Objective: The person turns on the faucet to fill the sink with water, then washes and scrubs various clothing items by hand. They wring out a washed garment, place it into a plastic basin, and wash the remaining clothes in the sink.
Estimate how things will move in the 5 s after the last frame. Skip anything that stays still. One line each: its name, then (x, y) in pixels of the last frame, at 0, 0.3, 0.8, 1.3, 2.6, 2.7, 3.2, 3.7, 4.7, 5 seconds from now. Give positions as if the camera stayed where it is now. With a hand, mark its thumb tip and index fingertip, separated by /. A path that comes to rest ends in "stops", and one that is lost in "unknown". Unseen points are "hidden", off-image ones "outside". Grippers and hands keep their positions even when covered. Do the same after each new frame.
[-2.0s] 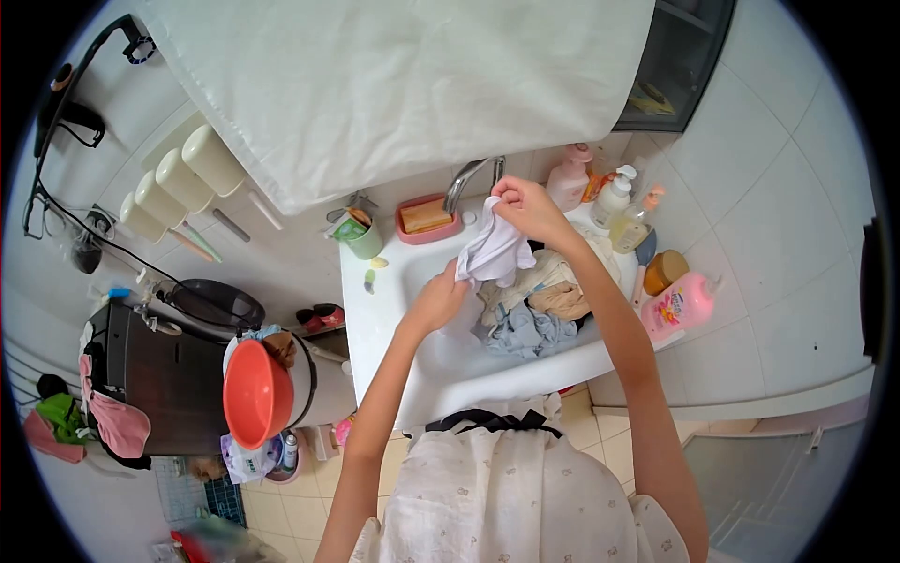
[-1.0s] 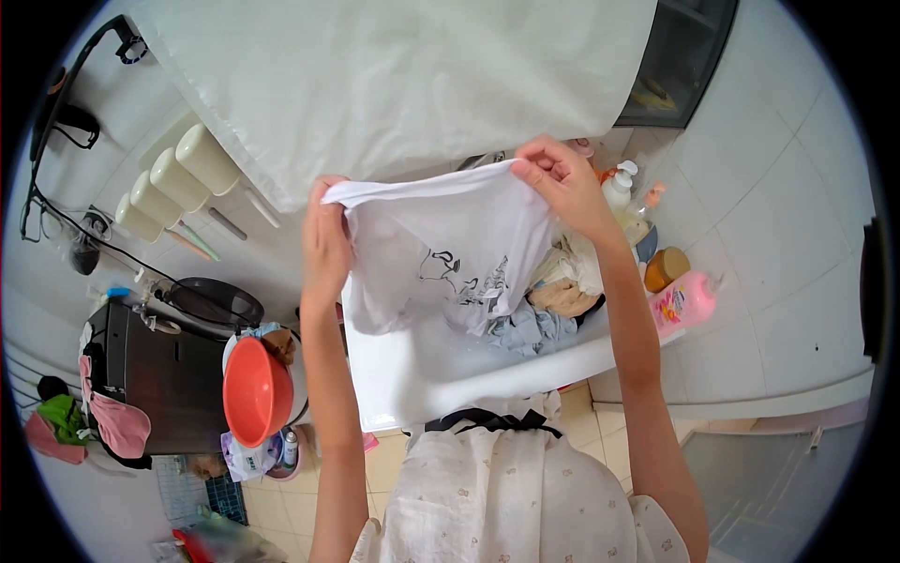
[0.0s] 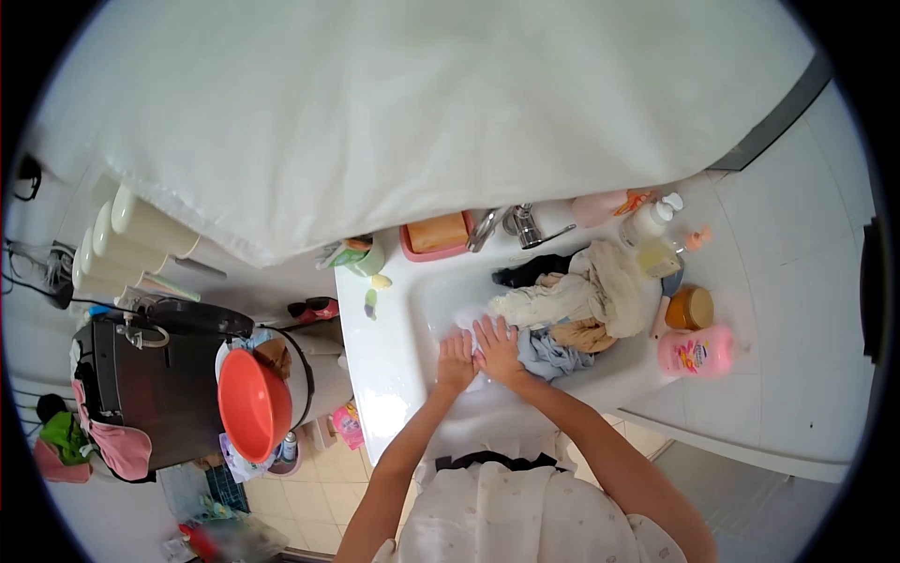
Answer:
white printed shirt: (474, 338) (479, 352) (480, 349) (480, 359) (476, 356) (477, 358) (496, 375) (480, 355) (482, 345) (472, 337)
left hand: (476, 356)/(465, 332) (474, 333)/(467, 315) (467, 317)/(468, 317) (459, 345)/(450, 336) (449, 325)/(448, 332) (448, 325)/(447, 333) (422, 341)/(436, 330) (470, 343)/(465, 331) (472, 316)/(471, 312) (451, 323)/(445, 319)
right hand: (477, 351)/(476, 324) (478, 329)/(478, 311) (485, 311)/(491, 314) (494, 362)/(499, 351) (493, 366)/(493, 344) (500, 366)/(497, 347) (559, 372)/(550, 362) (492, 357)/(490, 340) (482, 314)/(481, 304) (495, 344)/(504, 335)

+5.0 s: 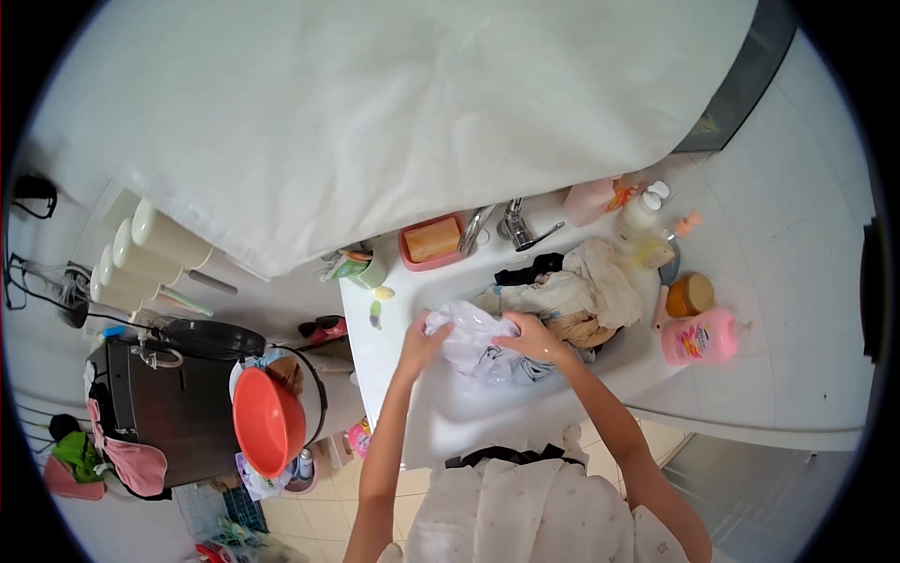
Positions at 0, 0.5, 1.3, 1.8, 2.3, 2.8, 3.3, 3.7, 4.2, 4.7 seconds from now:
white printed shirt: (471, 338) (478, 350) (484, 332) (499, 336) (533, 368) (514, 362) (484, 376) (481, 346) (484, 352) (484, 365)
left hand: (451, 325)/(445, 322) (423, 325)/(414, 310) (479, 355)/(480, 345) (498, 352)/(485, 348) (482, 359)/(467, 343) (416, 334)/(427, 334) (464, 336)/(466, 334) (482, 359)/(474, 338) (482, 331)/(479, 318) (470, 359)/(471, 337)
right hand: (494, 342)/(502, 334) (536, 306)/(537, 303) (518, 380)/(513, 351) (521, 334)/(511, 332) (527, 321)/(527, 305) (574, 358)/(570, 305) (506, 358)/(492, 334) (484, 364)/(483, 340) (491, 334)/(487, 319) (503, 352)/(494, 342)

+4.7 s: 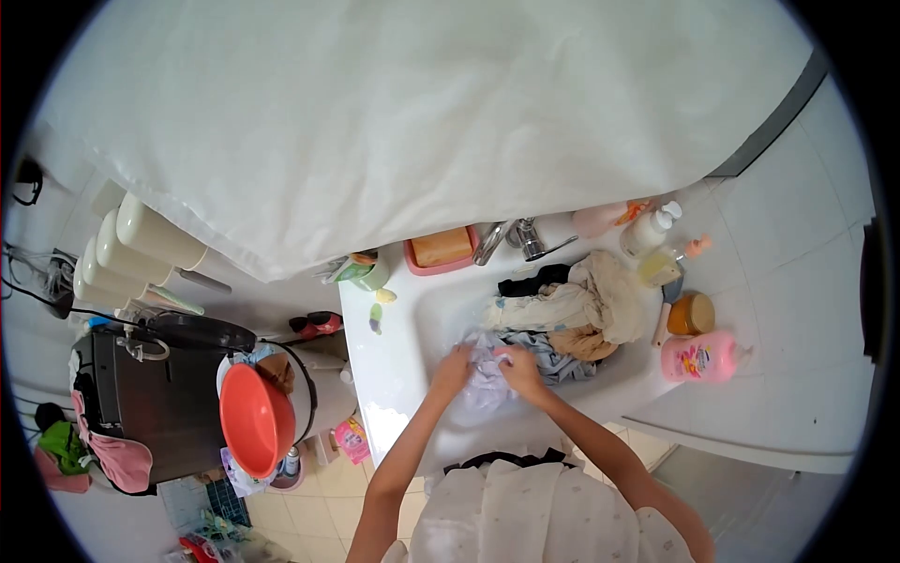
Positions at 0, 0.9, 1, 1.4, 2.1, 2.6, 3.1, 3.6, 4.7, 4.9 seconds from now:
white printed shirt: (485, 374) (486, 367) (486, 364) (491, 367) (489, 358) (433, 360) (489, 358) (467, 373) (470, 353) (453, 351)
left hand: (470, 368)/(473, 345) (479, 348)/(471, 318) (478, 342)/(471, 314) (475, 360)/(468, 342) (463, 360)/(472, 338) (371, 352)/(382, 334) (460, 354)/(495, 357) (459, 351)/(476, 338) (460, 354)/(479, 345) (450, 339)/(461, 339)
right hand: (506, 363)/(497, 353) (481, 347)/(478, 330) (482, 343)/(478, 330) (495, 347)/(489, 338) (500, 400)/(516, 333) (487, 381)/(491, 344) (506, 372)/(508, 353) (481, 400)/(484, 381) (485, 399)/(464, 387) (483, 405)/(486, 356)

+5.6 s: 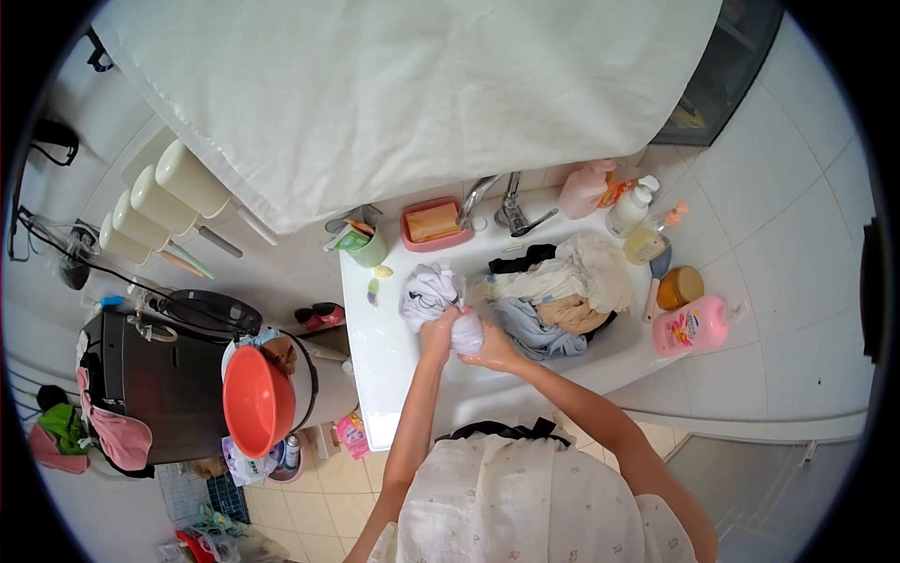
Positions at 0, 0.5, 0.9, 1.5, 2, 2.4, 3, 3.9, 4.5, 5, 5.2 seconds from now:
white printed shirt: (440, 305) (453, 316) (427, 314) (442, 306) (468, 302) (455, 314) (482, 338) (482, 353) (463, 343) (455, 340) (459, 357)
left hand: (455, 310)/(458, 307) (458, 322)/(463, 325) (442, 298)/(448, 302) (464, 295)/(471, 296) (474, 313)/(480, 312) (461, 323)/(465, 322) (468, 344)/(485, 347) (495, 344)/(498, 344) (465, 336)/(478, 333) (442, 338)/(468, 330) (453, 341)/(469, 337)
right hand: (459, 358)/(463, 324) (459, 373)/(450, 350) (460, 372)/(484, 321) (475, 332)/(493, 303) (473, 362)/(475, 343) (469, 375)/(469, 346) (500, 273)/(459, 274) (469, 297)/(476, 297) (481, 274)/(469, 266) (478, 281)/(444, 261) (444, 320)/(426, 273)

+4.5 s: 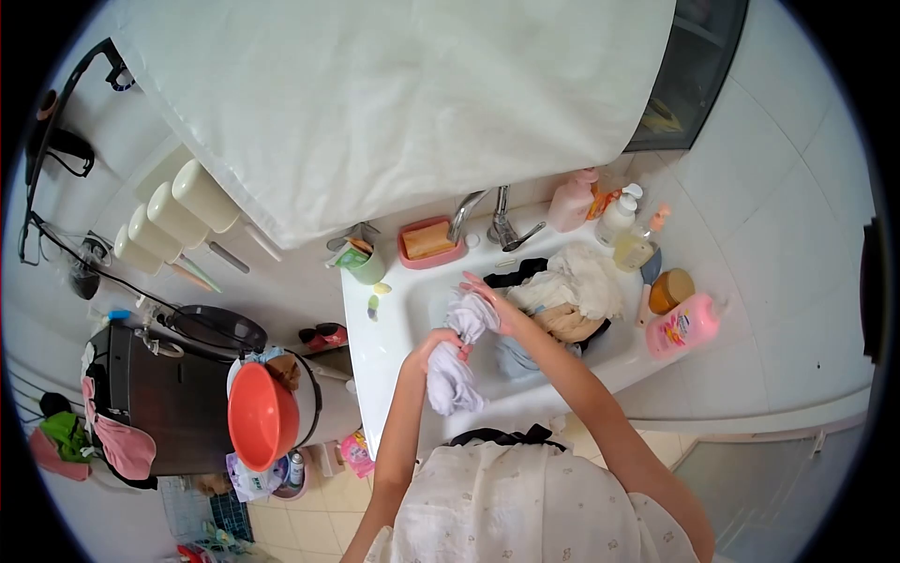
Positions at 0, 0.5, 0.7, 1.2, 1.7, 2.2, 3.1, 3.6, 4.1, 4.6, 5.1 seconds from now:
white printed shirt: (458, 352) (449, 347) (453, 363) (474, 364) (473, 371) (491, 399) (475, 444) (354, 509) (267, 486) (277, 463) (432, 432)
red plastic basin: (262, 415) (262, 415) (262, 415) (262, 415) (262, 415) (262, 415) (262, 415) (262, 415) (262, 415) (263, 419) (311, 380)
left hand: (460, 344)/(472, 342) (436, 346)/(461, 337) (447, 350)/(463, 345) (468, 339)/(478, 336) (462, 345)/(468, 339) (476, 361)/(486, 355) (471, 424)/(453, 404) (367, 499)/(342, 491) (288, 475)/(286, 469) (270, 463)/(275, 459) (267, 457)/(269, 443)
right hand: (473, 286)/(462, 280) (468, 290)/(437, 273) (437, 328)/(420, 284) (442, 307)/(449, 310) (451, 304)/(455, 309) (450, 344)/(458, 344) (436, 402)/(443, 399) (317, 506)/(330, 500) (253, 469)/(263, 467) (277, 434)/(287, 448) (447, 390)/(467, 357)

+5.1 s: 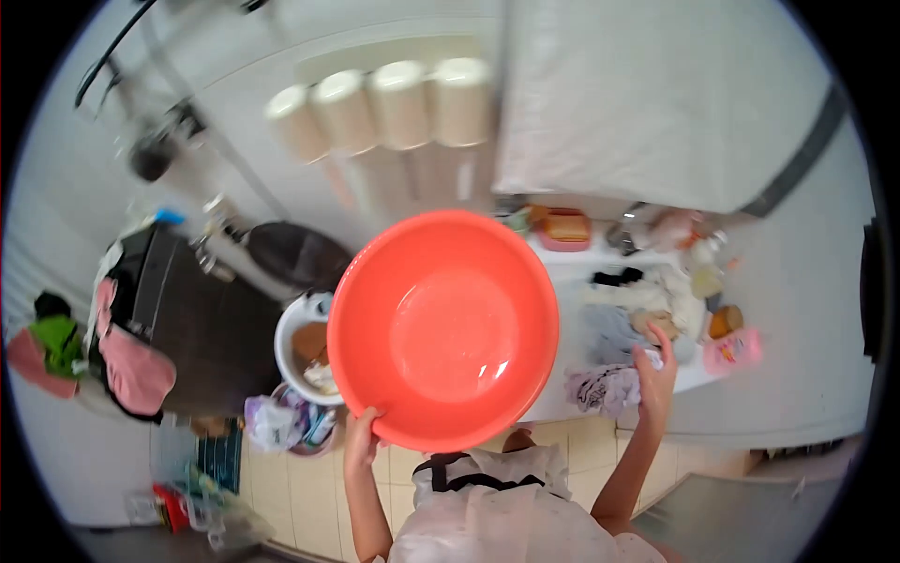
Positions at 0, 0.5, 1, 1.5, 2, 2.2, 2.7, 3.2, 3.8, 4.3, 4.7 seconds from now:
white printed shirt: (609, 386) (658, 332) (647, 278) (643, 277) (632, 281) (621, 301) (635, 307) (659, 315) (685, 319) (378, 375) (317, 376)
red plastic basin: (443, 331) (558, 320) (574, 311) (576, 316) (557, 338) (525, 336) (546, 320) (570, 308) (518, 333) (363, 397) (320, 380)
left hand: (379, 409)/(376, 395) (505, 353)/(501, 349) (526, 350)/(519, 342) (528, 358)/(526, 353) (515, 400)/(507, 389) (501, 414)/(482, 397) (530, 406)/(515, 381) (539, 395)/(548, 376) (489, 425)/(474, 411) (347, 467)/(331, 458) (318, 427)/(304, 423)
right hand: (636, 348)/(650, 324) (658, 291)/(665, 267) (640, 240)/(644, 244) (644, 245)/(642, 246) (638, 248)/(644, 243) (637, 253)/(642, 247) (645, 272)/(641, 268) (671, 283)/(667, 278) (715, 280)/(714, 275) (372, 336)/(369, 328) (309, 366)/(314, 349)

